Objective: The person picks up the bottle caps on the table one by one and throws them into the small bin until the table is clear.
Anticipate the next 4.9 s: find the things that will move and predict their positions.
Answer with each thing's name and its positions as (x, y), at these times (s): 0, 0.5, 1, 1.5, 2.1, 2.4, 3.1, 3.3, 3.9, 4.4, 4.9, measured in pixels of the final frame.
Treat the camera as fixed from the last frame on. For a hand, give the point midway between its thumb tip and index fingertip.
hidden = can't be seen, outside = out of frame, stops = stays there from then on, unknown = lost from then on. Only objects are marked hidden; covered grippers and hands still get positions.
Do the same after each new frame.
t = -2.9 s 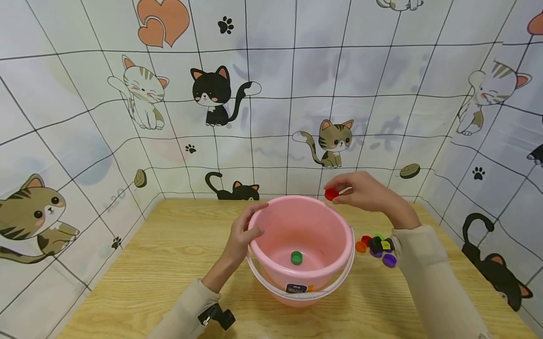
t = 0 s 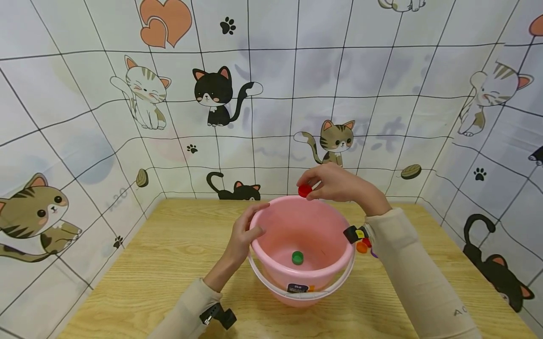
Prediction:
red bottle cap: (305, 190) (304, 191) (303, 191) (300, 254) stops
right hand: (307, 194) (306, 194) (304, 195) (305, 196) (321, 196) (333, 197) (359, 218) (365, 224) (372, 232) (374, 238) (378, 240)

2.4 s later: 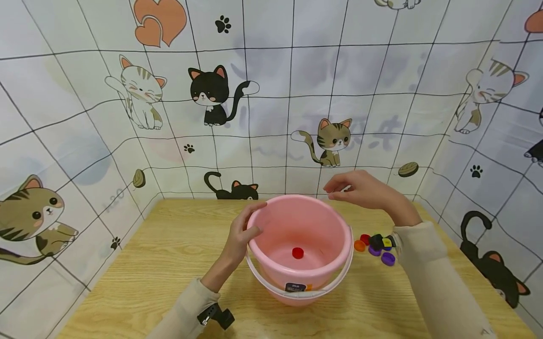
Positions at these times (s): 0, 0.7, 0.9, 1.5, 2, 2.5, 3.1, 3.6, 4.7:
right hand: (330, 196) (356, 216) (363, 222) (369, 230) (372, 236) (376, 239) (383, 239) (385, 238) (391, 241)

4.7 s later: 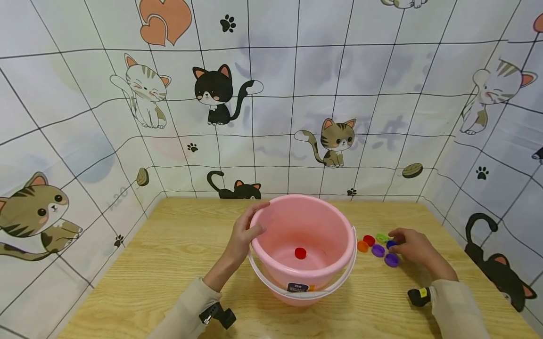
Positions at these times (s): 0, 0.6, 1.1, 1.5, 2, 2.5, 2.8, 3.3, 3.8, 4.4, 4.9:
blue bottle cap: (391, 245) (393, 245) (394, 244) (394, 241) (392, 239) (390, 237) (387, 235) (384, 233) (382, 232) (379, 231) (376, 230)
right hand: (394, 242) (396, 246) (397, 244) (396, 242) (393, 239) (390, 238) (388, 237) (384, 235) (383, 234) (380, 232) (376, 232)

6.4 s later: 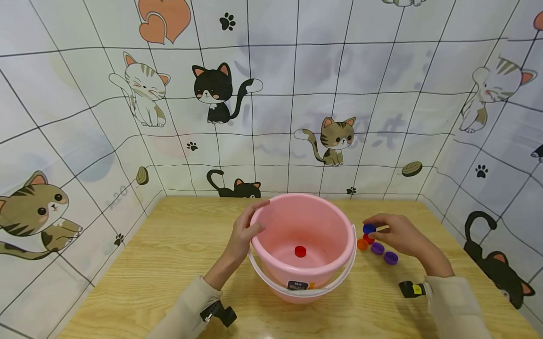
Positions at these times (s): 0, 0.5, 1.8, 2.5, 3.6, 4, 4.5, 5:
blue bottle cap: (369, 229) (368, 228) (347, 207) (342, 200) (324, 187) (318, 182) (312, 180) (306, 181)
right hand: (369, 230) (368, 229) (349, 209) (343, 202) (326, 190) (320, 185) (313, 183) (307, 185)

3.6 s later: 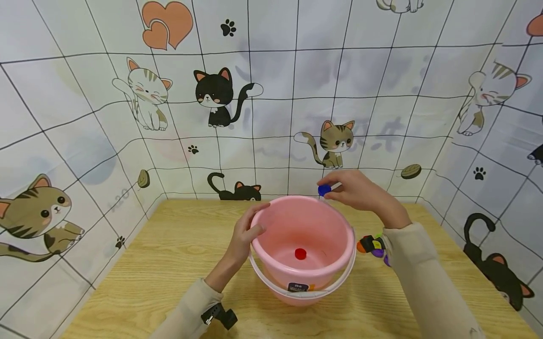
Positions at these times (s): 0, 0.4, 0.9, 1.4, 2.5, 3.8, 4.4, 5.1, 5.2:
blue bottle cap: (324, 189) (318, 184) (312, 182) (305, 183) (302, 188) (303, 191) (295, 252) stops
right hand: (326, 192) (320, 187) (313, 185) (307, 187) (302, 192) (303, 195) (308, 193) (335, 201) (339, 203)

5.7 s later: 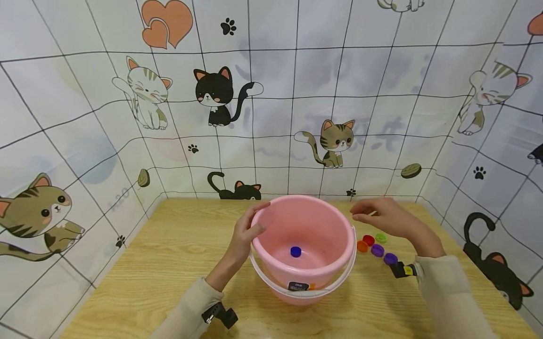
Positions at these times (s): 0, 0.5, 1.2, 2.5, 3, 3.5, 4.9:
right hand: (356, 217) (364, 229) (371, 237) (382, 246) (383, 247) (385, 245) (383, 240)

